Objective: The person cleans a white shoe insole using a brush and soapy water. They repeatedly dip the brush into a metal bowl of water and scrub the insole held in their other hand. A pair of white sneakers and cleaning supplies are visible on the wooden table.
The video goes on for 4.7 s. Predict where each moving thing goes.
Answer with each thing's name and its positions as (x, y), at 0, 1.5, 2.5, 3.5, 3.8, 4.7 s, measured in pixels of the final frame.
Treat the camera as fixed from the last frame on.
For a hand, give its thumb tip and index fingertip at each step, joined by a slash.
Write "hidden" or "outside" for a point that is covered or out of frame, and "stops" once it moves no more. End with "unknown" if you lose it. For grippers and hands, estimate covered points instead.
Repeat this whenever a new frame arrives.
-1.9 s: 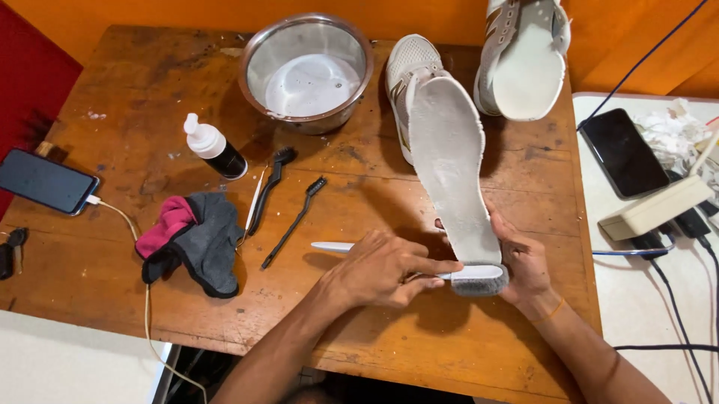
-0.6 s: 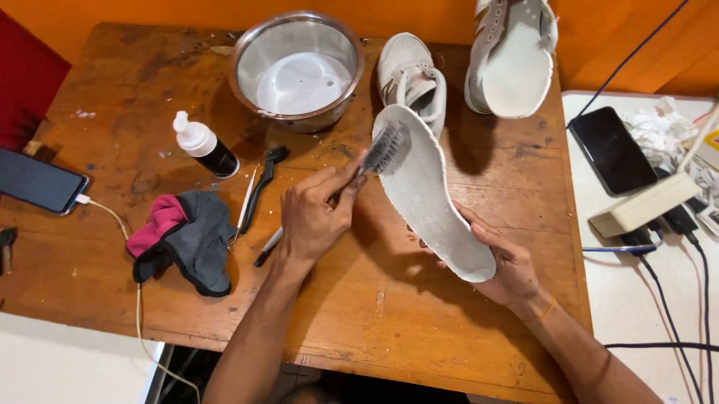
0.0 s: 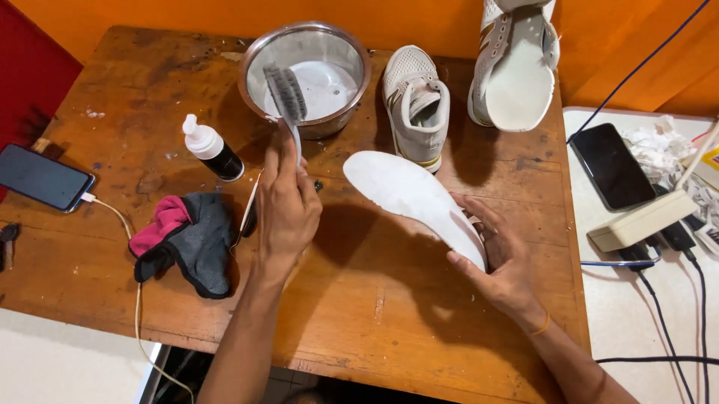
white shoe insole: (420, 202) (429, 241) (429, 251) (432, 249) (439, 253) (446, 266)
grey long-handled scrub brush: (293, 137) (354, 200) (378, 229) (383, 235) (375, 216) (377, 237)
left hand: (298, 170)/(287, 117) (388, 189)/(372, 171) (388, 235)/(402, 212) (400, 245)/(409, 218) (398, 225)/(399, 200) (388, 235)/(411, 190)
right hand: (445, 258)/(466, 194) (431, 274)/(434, 203) (432, 290)/(426, 212) (431, 295)/(428, 214) (435, 288)/(438, 203) (441, 254)/(437, 205)

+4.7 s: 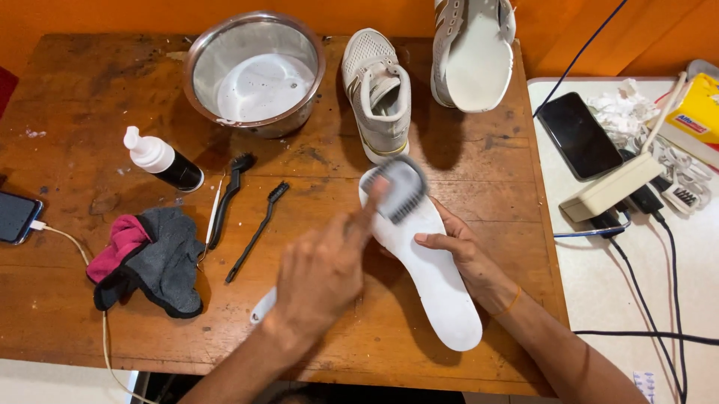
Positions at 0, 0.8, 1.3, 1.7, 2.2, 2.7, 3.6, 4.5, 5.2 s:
white shoe insole: (424, 255) (426, 266) (428, 266) (426, 266) (423, 267) (426, 267) (438, 257) (436, 263) (440, 258)
grey long-handled scrub brush: (346, 235) (374, 251) (377, 249) (356, 232) (349, 229) (352, 229) (348, 218) (330, 242) (315, 237)
left hand: (358, 231)/(377, 183) (384, 259)/(421, 212) (385, 261)/(418, 210) (382, 225)/(386, 174) (375, 222)/(372, 172) (374, 227)/(385, 181) (369, 221)/(390, 176) (346, 244)/(374, 207) (341, 240)/(357, 206)
right hand: (417, 243)/(409, 193) (421, 251)/(417, 210) (424, 254)/(421, 209) (416, 255)/(415, 182) (421, 261)/(414, 187) (415, 260)/(407, 185) (432, 243)/(419, 184) (430, 260)/(421, 190) (433, 255)/(419, 185)

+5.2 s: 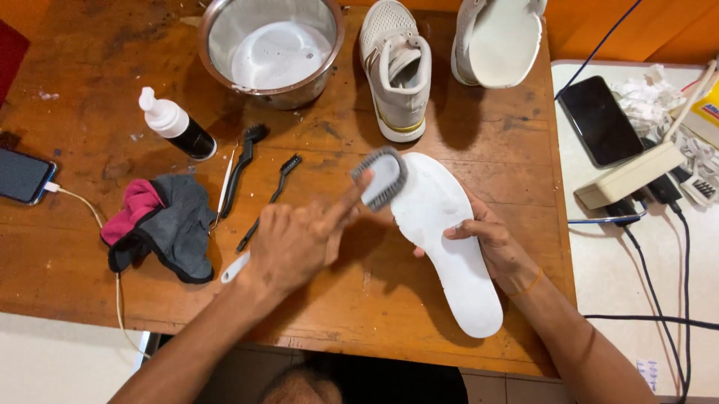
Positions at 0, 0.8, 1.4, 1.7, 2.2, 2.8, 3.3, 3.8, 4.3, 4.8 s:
white shoe insole: (448, 241) (441, 247) (441, 246) (440, 247) (441, 252) (454, 231) (441, 233) stops
grey long-handled scrub brush: (322, 214) (344, 243) (351, 208) (343, 211) (358, 216) (324, 204) (345, 230) (346, 222) (364, 261) (371, 273)
left hand: (349, 218)/(366, 184) (378, 244)/(405, 214) (377, 208)/(392, 165) (368, 206)/(382, 164) (384, 217)/(400, 171) (350, 200)/(343, 154) (355, 223)/(390, 191) (375, 221)/(385, 182) (371, 258)/(423, 227) (384, 279)/(426, 245)
right hand: (442, 238)/(431, 166) (442, 239)/(434, 178) (431, 245)/(420, 205) (426, 244)/(415, 206) (431, 248)/(417, 215) (456, 228)/(439, 192) (442, 215)/(431, 194) (439, 215)/(429, 197) (442, 212)/(429, 188) (441, 214)/(427, 195)

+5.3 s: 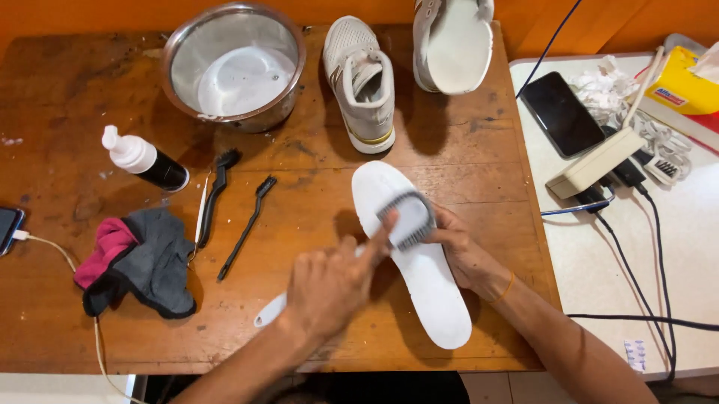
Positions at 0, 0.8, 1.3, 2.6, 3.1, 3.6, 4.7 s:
white shoe insole: (413, 252) (406, 227) (407, 230) (392, 213) (387, 210) (394, 221) (401, 206)
grey long-handled scrub brush: (351, 257) (310, 219) (354, 252) (366, 258) (361, 259) (334, 219) (339, 231)
left hand: (380, 257)/(397, 220) (338, 206)/(346, 167) (372, 255)/(390, 207) (369, 258)/(409, 222) (374, 255)/(400, 220) (348, 213)/(359, 169) (357, 221)/(361, 187)
right hand: (415, 239)/(400, 205) (415, 270)/(394, 193) (417, 253)/(399, 210) (422, 262)/(406, 216) (419, 260)/(401, 212) (418, 267)/(388, 200) (435, 253)/(399, 189)

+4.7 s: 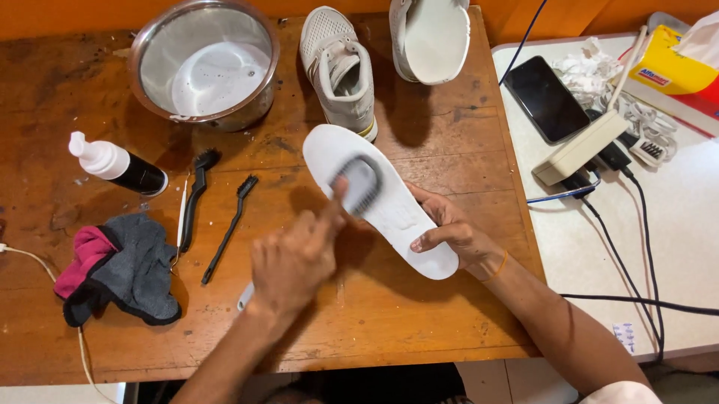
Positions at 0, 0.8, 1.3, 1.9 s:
grey long-handled scrub brush: (318, 230) (348, 246) (329, 210) (331, 213)
left hand: (337, 219)/(338, 184) (361, 240)/(393, 203) (337, 201)/(358, 163) (333, 208)/(357, 168)
right hand: (416, 249)/(379, 184) (408, 248)/(396, 201) (411, 249)/(383, 187) (412, 249)/(383, 182)

